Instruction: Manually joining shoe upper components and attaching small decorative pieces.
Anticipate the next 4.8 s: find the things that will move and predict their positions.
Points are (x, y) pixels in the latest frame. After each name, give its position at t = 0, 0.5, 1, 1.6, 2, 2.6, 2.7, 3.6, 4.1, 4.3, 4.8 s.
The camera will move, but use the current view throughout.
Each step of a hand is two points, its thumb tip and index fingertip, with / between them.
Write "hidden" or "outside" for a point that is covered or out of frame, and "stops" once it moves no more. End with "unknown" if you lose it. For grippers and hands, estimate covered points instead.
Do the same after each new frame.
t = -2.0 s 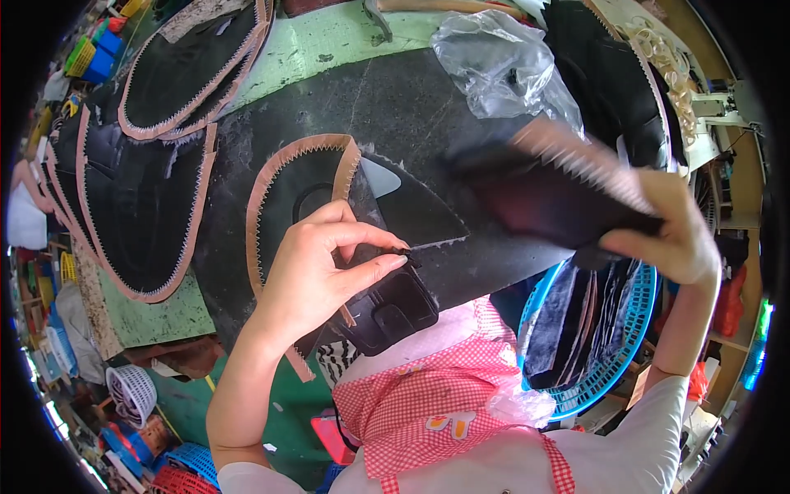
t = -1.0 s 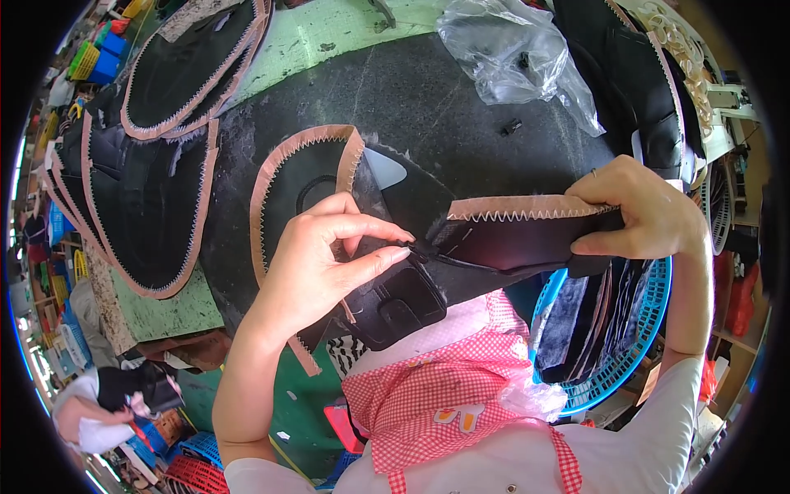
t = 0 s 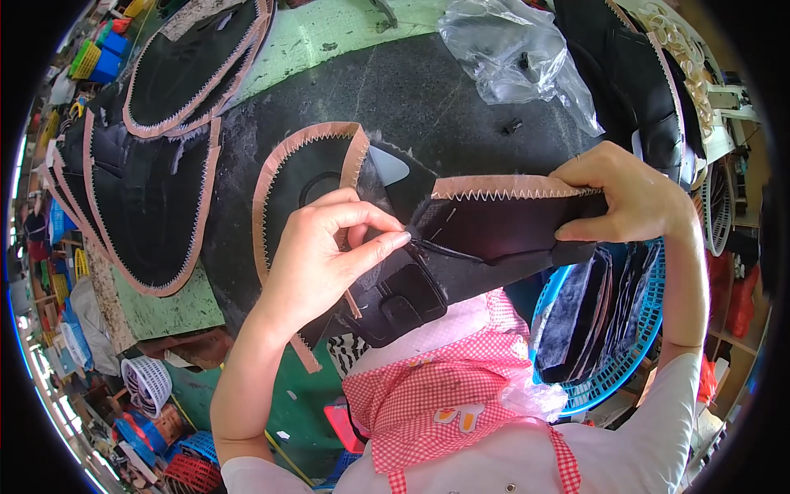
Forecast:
black shoe vamp with tan trim: (325, 191) (339, 211) (336, 201) (330, 200) (319, 310) (371, 368) stops
black shoe heel panel with tan trim: (509, 222) (540, 199) (512, 224) (499, 235) (473, 353) (490, 344) stops
black shoe vamp with tan trim: (194, 65) (194, 65) (194, 65) (194, 65) (194, 65) (194, 65) (183, 64) (242, 71) (254, 82) (355, 207) (393, 197)
small black zipper slider: (511, 127) (511, 127) (511, 127) (511, 127) (511, 127) (487, 133) (489, 128) (490, 129) (509, 125) stops
black shoe vamp with tan trim: hidden hidden hidden hidden hidden hidden hidden (278, 93) (242, 83) stops
black shoe vamp with tan trim: hidden hidden hidden hidden hidden hidden hidden (263, 146) (254, 162) stops
left hand: (396, 245)/(393, 232) (391, 189)/(386, 187) (391, 181)/(380, 178) (381, 195)/(370, 183) (378, 343)/(365, 340) (252, 130)/(239, 63) (243, 108)/(209, 55) (187, 161)/(214, 111) (267, 87)/(273, 47) (343, 291)/(395, 254) (437, 240)/(490, 149)
right hand: (565, 243)/(548, 201) (435, 218)/(429, 191) (447, 275)/(451, 263) (504, 234)/(522, 184) (475, 351)/(468, 315) (508, 146)/(498, 129) (502, 142)/(497, 131) (501, 138)/(498, 129) (516, 132)/(510, 122) (502, 161)/(488, 161) (494, 195)/(483, 158)

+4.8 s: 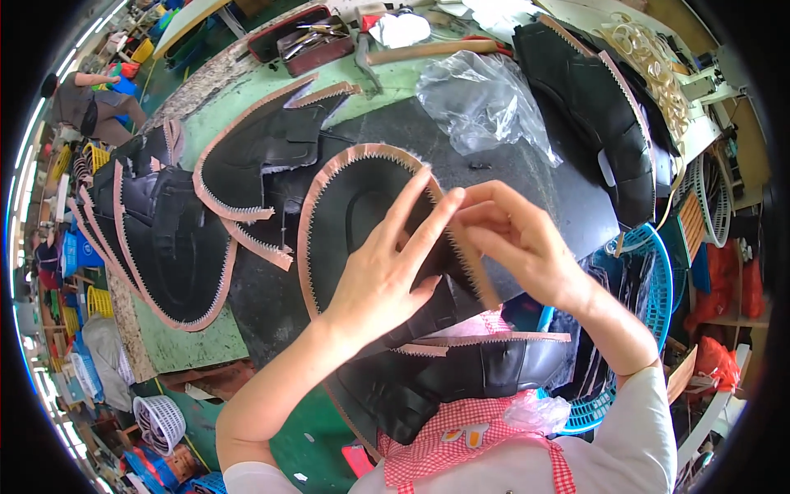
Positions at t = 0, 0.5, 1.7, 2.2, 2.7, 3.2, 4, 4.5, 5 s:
black shoe vamp with tan trim: (385, 241) (387, 240) (381, 254) (366, 258) stops
small black zipper slider: (479, 165) (479, 165) (435, 258) (441, 260) (438, 257) (426, 249) (423, 255) (424, 255) (433, 276)
left hand: (431, 275)/(460, 195) (392, 257)/(393, 253) (405, 286)/(400, 246) (407, 276)/(409, 258) (416, 276)/(417, 258) (412, 276)/(406, 240) (412, 263)/(412, 245) (413, 266)/(413, 254) (414, 255)/(409, 245)
right hand: (471, 232)/(460, 202) (470, 231)/(474, 195) (435, 263)/(433, 253) (447, 265)/(438, 250) (448, 253)/(441, 244) (436, 244)/(435, 239) (439, 254)/(439, 250) (440, 254)/(440, 250) (439, 264)/(441, 260)

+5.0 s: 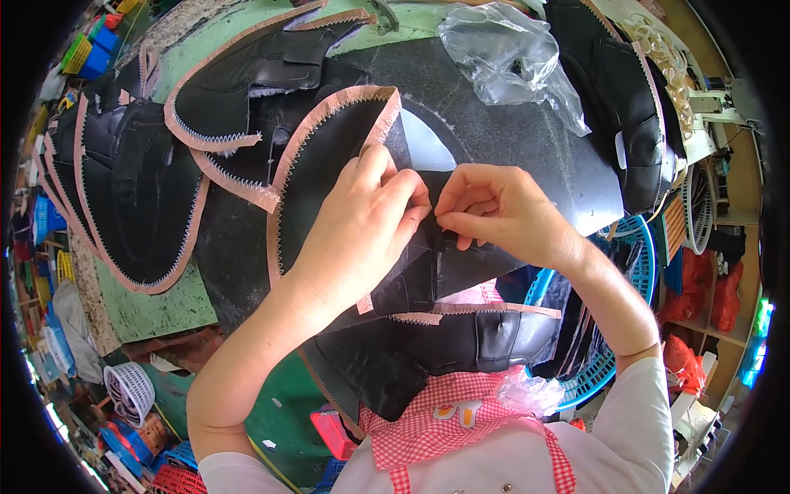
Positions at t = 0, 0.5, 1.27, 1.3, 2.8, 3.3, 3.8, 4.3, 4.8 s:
black shoe vamp with tan trim: (368, 205) (381, 202) (372, 206) (371, 207) (370, 198) (378, 168) (372, 168) (363, 165) (372, 163)
black shoe heel panel with tan trim: (630, 120) (631, 122) (547, 229) (546, 230) (537, 223) (550, 190) (544, 191) (508, 235) (509, 239)
left hand: (418, 210)/(414, 198) (425, 215)/(417, 208) (419, 241)/(424, 217) (419, 241)/(426, 217) (421, 219)/(417, 204) (426, 168)/(416, 164) (427, 178)/(421, 164) (425, 169)/(412, 158) (427, 168)/(415, 159)
right hand: (447, 222)/(447, 218) (608, 85)/(643, 58) (521, 230)/(525, 200) (518, 231)/(522, 203) (498, 221)/(508, 191) (465, 208)/(456, 178) (458, 203)/(461, 186) (508, 231)/(522, 183) (509, 231)/(530, 189)

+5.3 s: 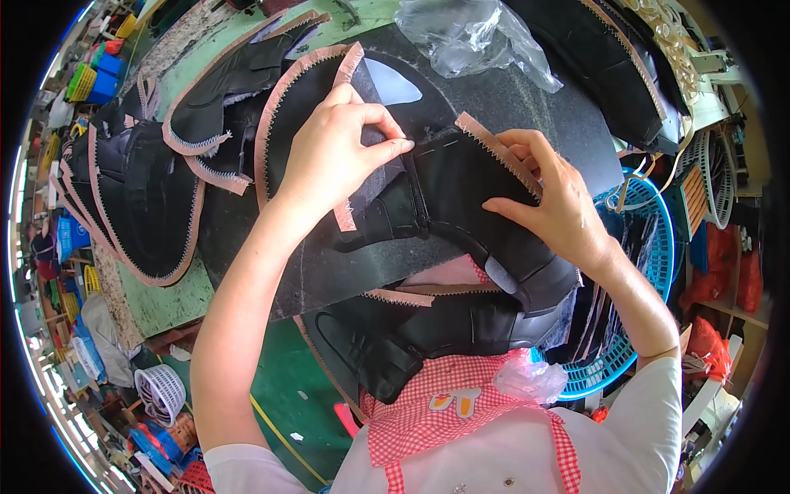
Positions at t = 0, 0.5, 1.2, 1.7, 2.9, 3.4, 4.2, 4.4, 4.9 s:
black shoe vamp with tan trim: (346, 151) (338, 134) (339, 133) (337, 135) (358, 125) (358, 126) (357, 130) (356, 133) (355, 140)
black shoe heel panel with tan trim: (497, 210) (518, 156) (503, 168) (502, 170) (519, 187) (519, 187) (515, 189) (517, 192) (525, 200)
left hand: (403, 148)/(390, 141) (393, 121)/(380, 114) (382, 120)/(383, 117) (389, 117)/(381, 113) (363, 219)/(402, 185) (367, 212)/(396, 186) (367, 210)/(405, 186) (370, 213)/(406, 189) (350, 243)/(399, 215)
right hand: (492, 203)/(505, 142) (495, 111)/(472, 76) (451, 209)/(438, 172) (442, 200)/(439, 178) (461, 167)/(437, 163) (458, 195)/(436, 158) (466, 198)/(461, 128) (465, 198)/(460, 130) (468, 196)/(456, 152)

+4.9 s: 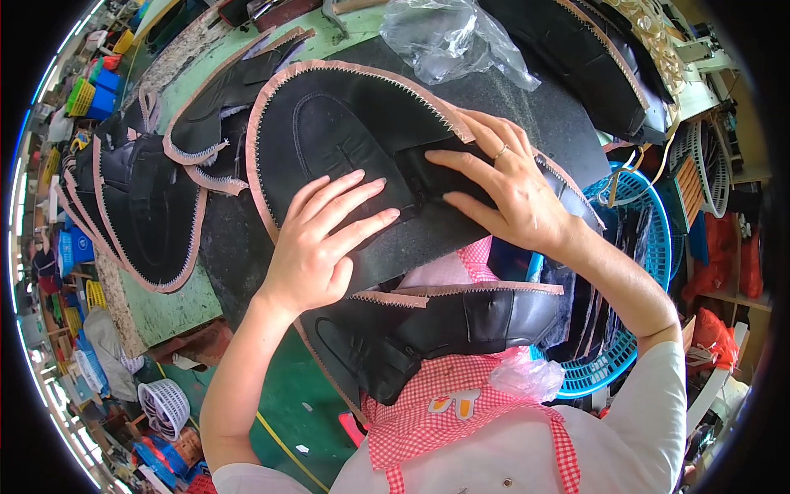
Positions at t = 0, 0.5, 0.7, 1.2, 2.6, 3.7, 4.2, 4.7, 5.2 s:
black shoe vamp with tan trim: (343, 148) (341, 144) (336, 146) (336, 153) (329, 160) stops
black shoe heel panel with tan trim: (509, 195) (504, 183) (500, 183) (496, 171) (491, 173) (486, 169) (492, 170) (493, 172) (493, 176)
left hand: (342, 247)/(387, 217) (368, 233)/(398, 194) (382, 220)/(402, 195) (358, 91)/(390, 58) (372, 151)/(378, 133) (380, 136)/(384, 133) stops
right hand: (453, 196)/(438, 154) (426, 203)/(425, 190) (414, 179)/(417, 168) (405, 156)/(402, 140) (404, 154)/(401, 136) (406, 144)/(406, 125) (426, 147)/(409, 115) (427, 154)/(408, 120) (423, 161)/(406, 124)

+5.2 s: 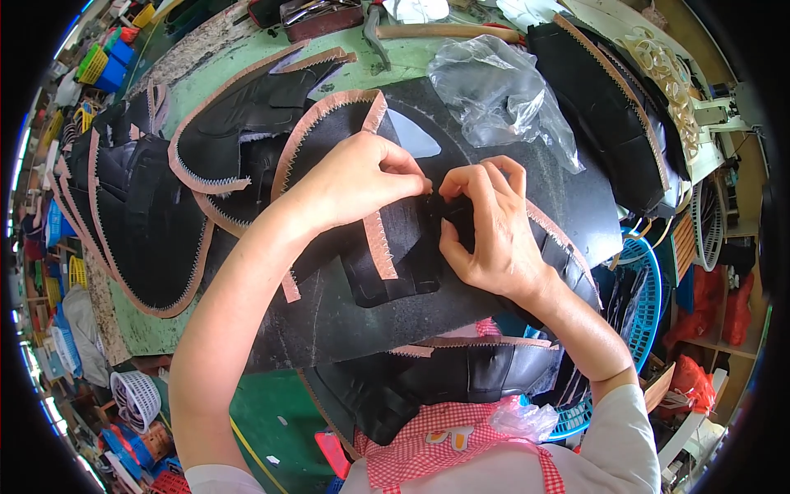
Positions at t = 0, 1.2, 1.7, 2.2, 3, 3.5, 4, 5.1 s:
black shoe vamp with tan trim: (355, 200) (355, 198) (355, 200) (345, 176) (359, 172) (380, 187) (369, 184) (361, 211)
black shoe heel panel with tan trim: (525, 253) (515, 257) (515, 259) (513, 266) (501, 287) (516, 295) (590, 156) (595, 166)
left hand: (417, 189)/(417, 188) (421, 186)/(412, 187) (421, 181)/(413, 184) (417, 179)/(404, 171) (420, 270)/(409, 257) (455, 283)/(450, 277) (423, 180)/(456, 163) (416, 180)/(412, 174)
right hand: (455, 225)/(448, 186) (444, 216)/(444, 199) (450, 223)/(450, 210) (440, 256)/(437, 244) (443, 253)/(471, 246) (509, 304)/(510, 233) (554, 145)/(565, 128) (434, 234)/(451, 221)

